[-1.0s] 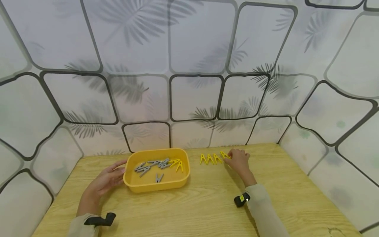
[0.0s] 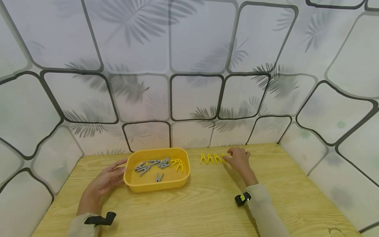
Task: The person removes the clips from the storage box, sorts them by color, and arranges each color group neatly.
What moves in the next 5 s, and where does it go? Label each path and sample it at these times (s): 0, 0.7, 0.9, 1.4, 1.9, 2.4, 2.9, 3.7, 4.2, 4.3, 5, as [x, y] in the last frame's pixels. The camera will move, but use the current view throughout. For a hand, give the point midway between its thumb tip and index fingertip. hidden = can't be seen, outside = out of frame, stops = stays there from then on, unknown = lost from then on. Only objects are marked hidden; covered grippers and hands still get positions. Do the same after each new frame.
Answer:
right hand: [225, 155] [220, 148] [215, 147] [184, 155] [174, 165] [171, 166] [170, 166] [174, 168] [170, 169] [169, 169] [175, 161]

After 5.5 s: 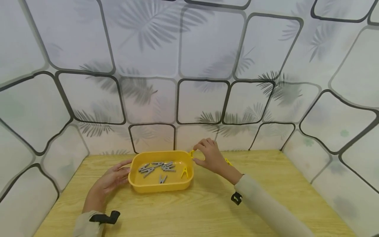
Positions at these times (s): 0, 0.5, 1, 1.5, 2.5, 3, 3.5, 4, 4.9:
yellow clothespin: [192, 153] [213, 148] [233, 153] [239, 160] [239, 163] [236, 162] stops
right hand: [193, 155] [214, 150] [234, 154] [239, 161] [242, 165] [239, 165] [237, 165] [236, 165] [229, 159]

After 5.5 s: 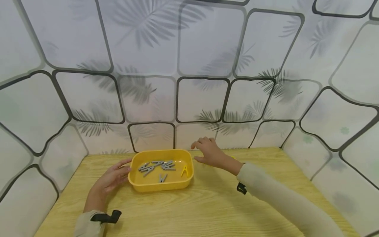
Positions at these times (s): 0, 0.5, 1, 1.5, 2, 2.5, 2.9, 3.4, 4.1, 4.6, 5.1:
yellow clothespin: [185, 171] [185, 171] [183, 171] [182, 173] hidden hidden hidden [177, 166] [187, 159] [200, 153] [222, 150]
right hand: [193, 154] [180, 166] [181, 172] [181, 173] [180, 172] [178, 172] [176, 174] [176, 169] [188, 160] [203, 154] [224, 151]

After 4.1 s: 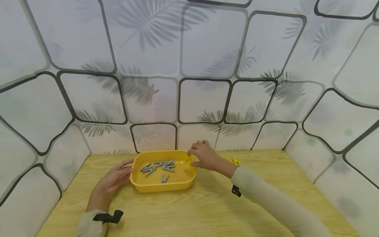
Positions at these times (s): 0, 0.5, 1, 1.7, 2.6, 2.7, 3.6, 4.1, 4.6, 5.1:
yellow clothespin: [189, 159] [202, 154] [224, 151] [243, 156] [244, 160] stops
right hand: [189, 161] [205, 155] [225, 152] [244, 156] [248, 162] [247, 163] [246, 166] [245, 166] [245, 165] [234, 158]

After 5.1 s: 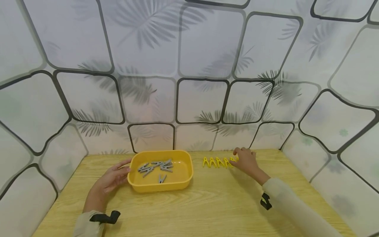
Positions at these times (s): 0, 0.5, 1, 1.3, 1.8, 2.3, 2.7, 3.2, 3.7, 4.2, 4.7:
gray clothespin: [162, 179] [162, 179] [162, 179] [162, 179] [162, 179] [161, 179] [161, 179] [164, 170] [184, 156] [204, 157] [209, 166]
right hand: [232, 158] [201, 155] [171, 165] [166, 170] [163, 174] [163, 176] [164, 178] [168, 169] [190, 158] [209, 160] [213, 170]

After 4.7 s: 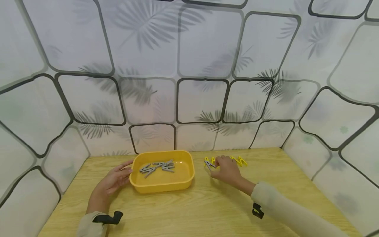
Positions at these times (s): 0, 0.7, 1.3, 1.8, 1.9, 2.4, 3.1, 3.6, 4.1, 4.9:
right hand: [215, 170] [215, 176] [213, 177] [211, 177] [211, 177] [211, 177] [207, 166] [191, 157] [175, 164] [171, 168]

